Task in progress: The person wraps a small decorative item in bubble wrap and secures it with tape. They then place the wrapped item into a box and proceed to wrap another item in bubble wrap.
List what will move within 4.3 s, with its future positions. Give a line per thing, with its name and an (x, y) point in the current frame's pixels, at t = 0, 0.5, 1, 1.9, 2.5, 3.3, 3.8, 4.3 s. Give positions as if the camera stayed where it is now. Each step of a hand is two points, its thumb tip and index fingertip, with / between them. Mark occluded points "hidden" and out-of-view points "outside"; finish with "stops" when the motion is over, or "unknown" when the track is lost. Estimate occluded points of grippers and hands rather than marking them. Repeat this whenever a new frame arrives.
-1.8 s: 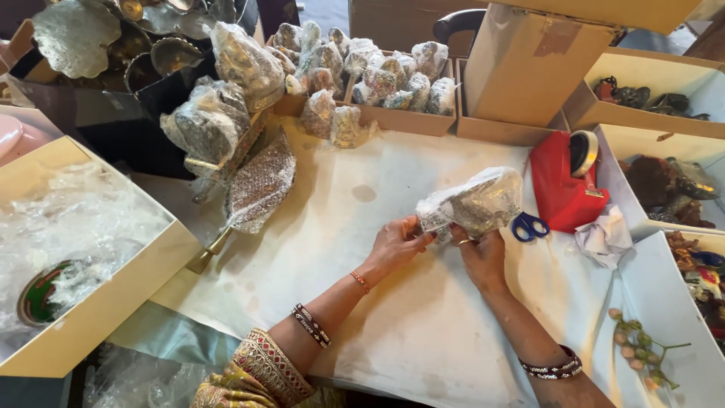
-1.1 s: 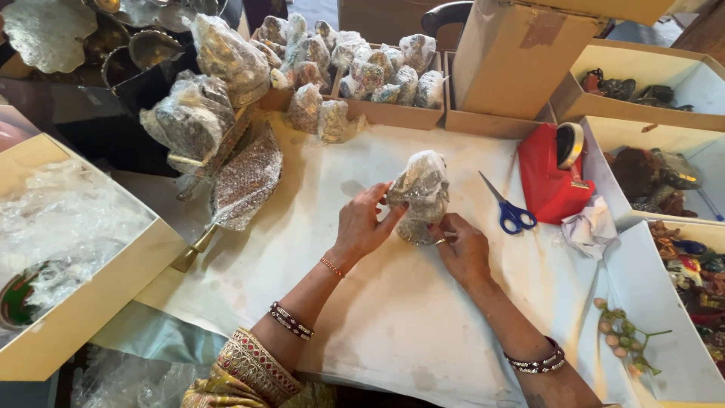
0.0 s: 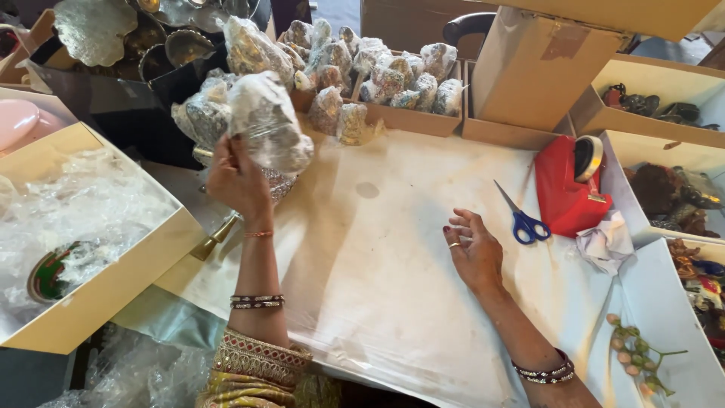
bubble-wrapped statue: (270, 122) (257, 134) stops
dark plastic crate of bubble wrap: (142, 372) (142, 372) (142, 372) (142, 372) (142, 372) (141, 381) (137, 376) (145, 387)
left hand: (234, 135)/(234, 130) (227, 140)/(221, 134) (227, 146)/(218, 143) (334, 289)/(339, 248) (203, 367)/(185, 348) (268, 364)/(247, 338) (274, 331)/(265, 332) (265, 325)/(258, 323)
right hand: (448, 229)/(457, 210) (446, 231)/(452, 215) (444, 233)/(448, 220) (436, 242)/(442, 223) (438, 236)/(445, 219) stops

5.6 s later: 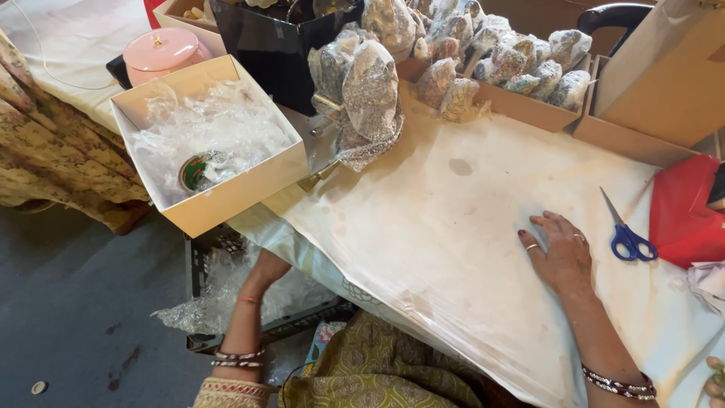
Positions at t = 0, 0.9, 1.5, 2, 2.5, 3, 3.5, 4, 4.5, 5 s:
clear bubble wrap sheet: hidden (406, 158) (497, 200) (523, 193) (532, 241) (533, 236) (528, 238) (525, 219) (517, 225) (518, 216)
left hand: (299, 247)/(298, 240) (411, 179)/(426, 175) (530, 270)/(542, 246) (495, 187)/(497, 172) (514, 208)/(531, 185) (512, 195)/(512, 212) (515, 199)/(518, 200) (499, 178)/(512, 168) (496, 173)/(502, 185) (479, 171)/(488, 160)
right hand: (523, 235)/(534, 220) (525, 239)/(536, 224) (545, 235)/(560, 221) (586, 230)/(583, 226) (587, 230)/(587, 223) (618, 228)/(606, 235) (610, 228)/(596, 239) (607, 225)/(584, 213) (559, 241)/(570, 218) (576, 235)/(581, 222)

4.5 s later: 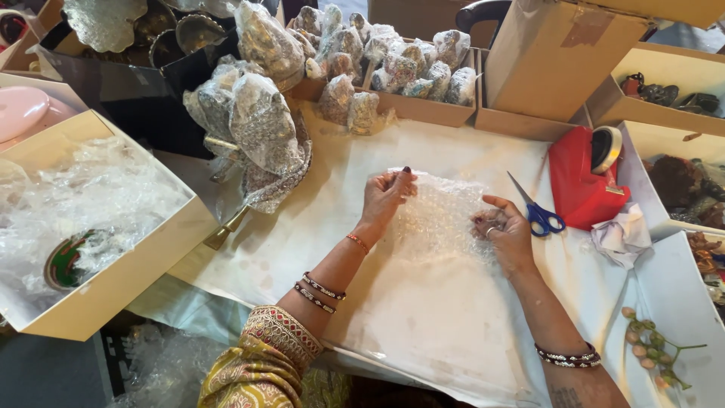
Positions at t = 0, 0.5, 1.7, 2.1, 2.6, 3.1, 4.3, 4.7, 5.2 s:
clear bubble wrap sheet: (439, 215) (439, 207) (448, 225) (457, 219) (455, 232) (482, 221) (437, 203) (443, 195) (456, 217)
left hand: (409, 171)/(418, 181) (394, 173)/(399, 160) (422, 193)/(422, 167) (451, 252)/(470, 193) (439, 221)/(462, 194) (441, 207)/(444, 207) (400, 163)/(405, 175) (396, 164)/(416, 169) (409, 183)/(429, 194)
right hand: (479, 222)/(482, 198) (491, 212)/(493, 200) (498, 207)/(511, 198) (465, 230)/(471, 215) (467, 227)/(468, 221) (505, 202)/(503, 202) (480, 220)/(482, 213) (493, 209)/(495, 191) (535, 198)/(526, 197)

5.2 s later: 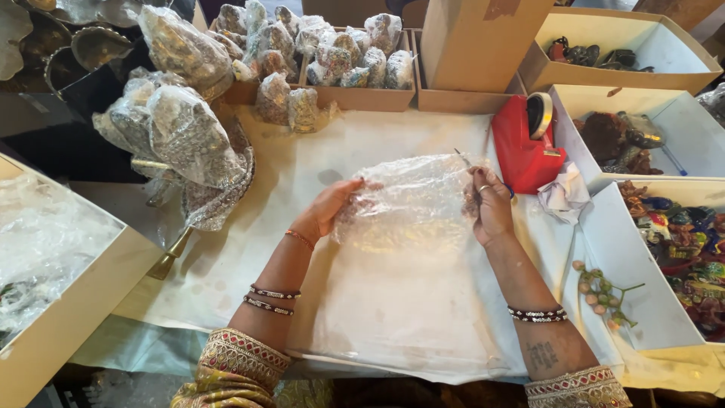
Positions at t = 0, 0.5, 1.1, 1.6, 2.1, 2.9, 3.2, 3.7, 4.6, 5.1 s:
left hand: (356, 178)/(378, 185) (368, 194)/(362, 181) (373, 182)/(381, 173) (385, 197)/(379, 171) (362, 173)/(357, 146) (390, 210)/(373, 175) (381, 199)/(376, 158) (393, 214)/(385, 180) (388, 212)/(380, 181) (401, 219)/(404, 192)
right hand: (479, 173)/(471, 173) (417, 209)/(425, 197) (393, 254)/(391, 209) (394, 258)/(388, 214) (394, 260)/(389, 213) (448, 198)/(453, 179) (414, 210)/(424, 175) (424, 210)/(429, 184) (421, 209)/(433, 181) (405, 229)/(418, 185)

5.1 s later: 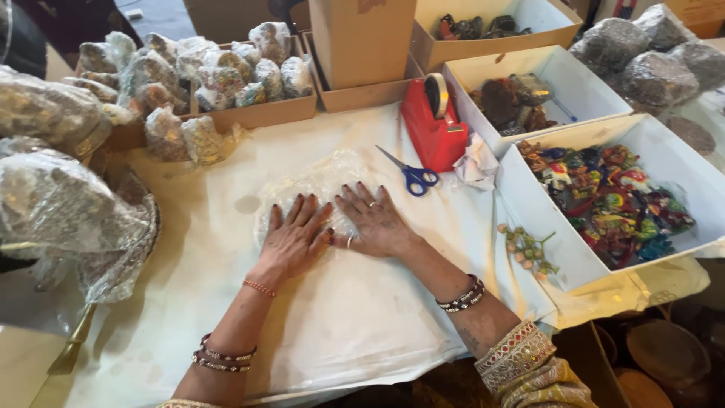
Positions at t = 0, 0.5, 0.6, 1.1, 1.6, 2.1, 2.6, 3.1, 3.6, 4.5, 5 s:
clear bubble wrap sheet: (317, 198) (317, 198) (317, 198) (317, 198) (317, 198) (317, 198) (317, 198) (317, 198) (317, 198) (317, 198) (320, 223)
small dark and gold figurine: hidden hidden hidden hidden hidden hidden (490, 101) (460, 75) (347, 202) (321, 203) (344, 182)
left hand: (329, 234)/(327, 206) (330, 240)/(328, 208) (331, 239)/(328, 208) (333, 238)/(328, 208) (333, 241)/(329, 210) (335, 239)/(331, 210) (337, 239)/(331, 210) (335, 236)/(330, 207) (336, 232)/(331, 204) (313, 208)/(322, 202) (293, 197)/(295, 186)
right hand: (334, 244)/(338, 195) (344, 228)/(351, 190) (349, 222)/(357, 187) (359, 203)/(362, 184) (454, 92)/(460, 91) (475, 99)/(492, 82) (499, 105)/(498, 94) (468, 69)/(476, 72) (347, 203)/(351, 196) (339, 213)/(340, 193) (351, 197)/(358, 184)

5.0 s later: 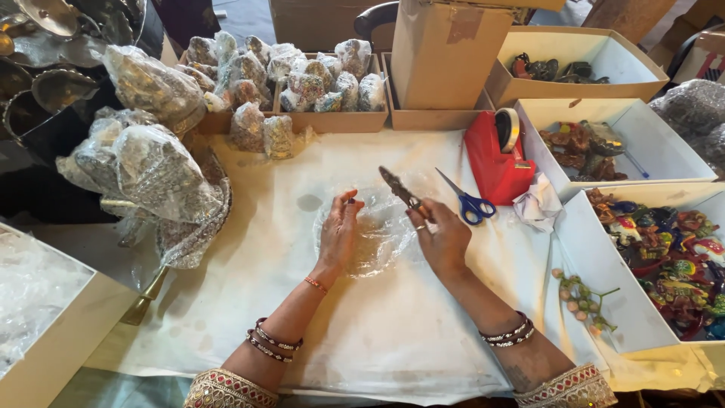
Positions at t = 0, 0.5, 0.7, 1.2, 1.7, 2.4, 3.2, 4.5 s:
clear bubble wrap sheet: (374, 230) (384, 220) (383, 219) (377, 216) (386, 213) (378, 255) (383, 256) (385, 236)
small dark and gold figurine: (404, 195) (374, 225) (373, 225) (379, 221) (376, 225) (402, 199) (388, 204) (376, 237)
left hand: (353, 201)/(354, 191) (347, 198)/(348, 192) (346, 200)/(340, 190) (388, 278)/(382, 263) (353, 246)/(352, 243) (380, 243)/(382, 231) (347, 222)/(355, 205) (385, 314)/(389, 288)
right hand: (409, 211)/(417, 200) (374, 256)/(383, 234) (375, 258)/(382, 232) (411, 211)/(417, 208) (379, 256)/(387, 222) (400, 222)/(415, 201) (399, 234)/(406, 210) (396, 244)/(388, 222)

